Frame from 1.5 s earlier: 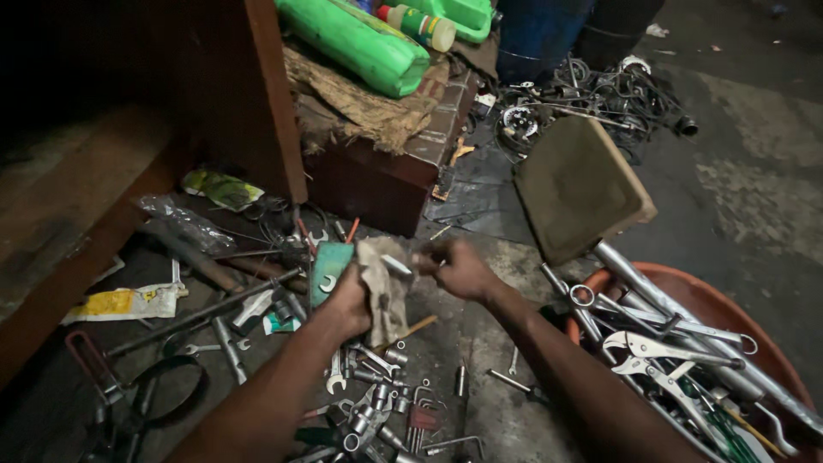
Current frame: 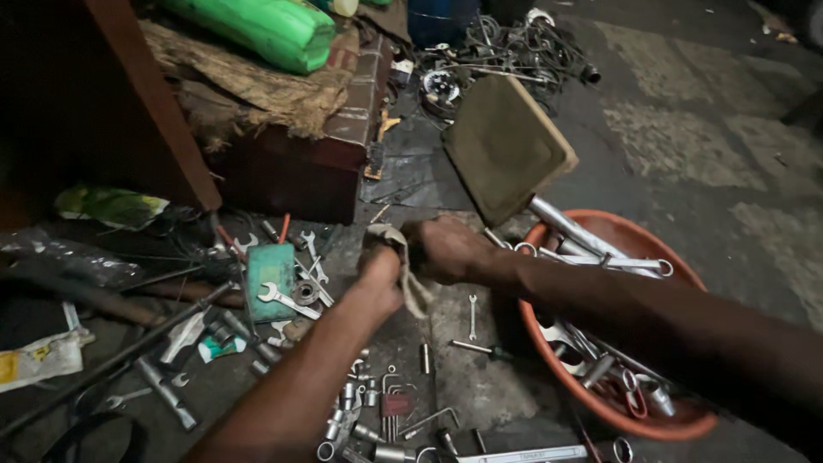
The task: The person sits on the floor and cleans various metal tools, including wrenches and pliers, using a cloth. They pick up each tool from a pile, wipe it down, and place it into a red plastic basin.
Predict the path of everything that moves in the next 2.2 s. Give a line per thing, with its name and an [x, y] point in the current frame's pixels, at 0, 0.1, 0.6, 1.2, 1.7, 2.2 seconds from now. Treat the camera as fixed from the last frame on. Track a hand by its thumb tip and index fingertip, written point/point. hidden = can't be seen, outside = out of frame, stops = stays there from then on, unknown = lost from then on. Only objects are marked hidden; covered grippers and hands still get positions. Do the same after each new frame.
dirty beige cloth: [404, 264] [396, 260] [364, 225] [374, 230] [383, 226] [372, 230]
left hand: [392, 238]/[410, 236] [388, 230]/[405, 237] [368, 203]/[379, 214] [363, 191]/[379, 199] [375, 197]/[388, 200] [361, 204]/[381, 208]
right hand: [417, 263]/[405, 243] [432, 258]/[414, 240] [422, 264]/[399, 245] [440, 258]/[434, 246] [449, 266]/[436, 251] [444, 261]/[439, 246]

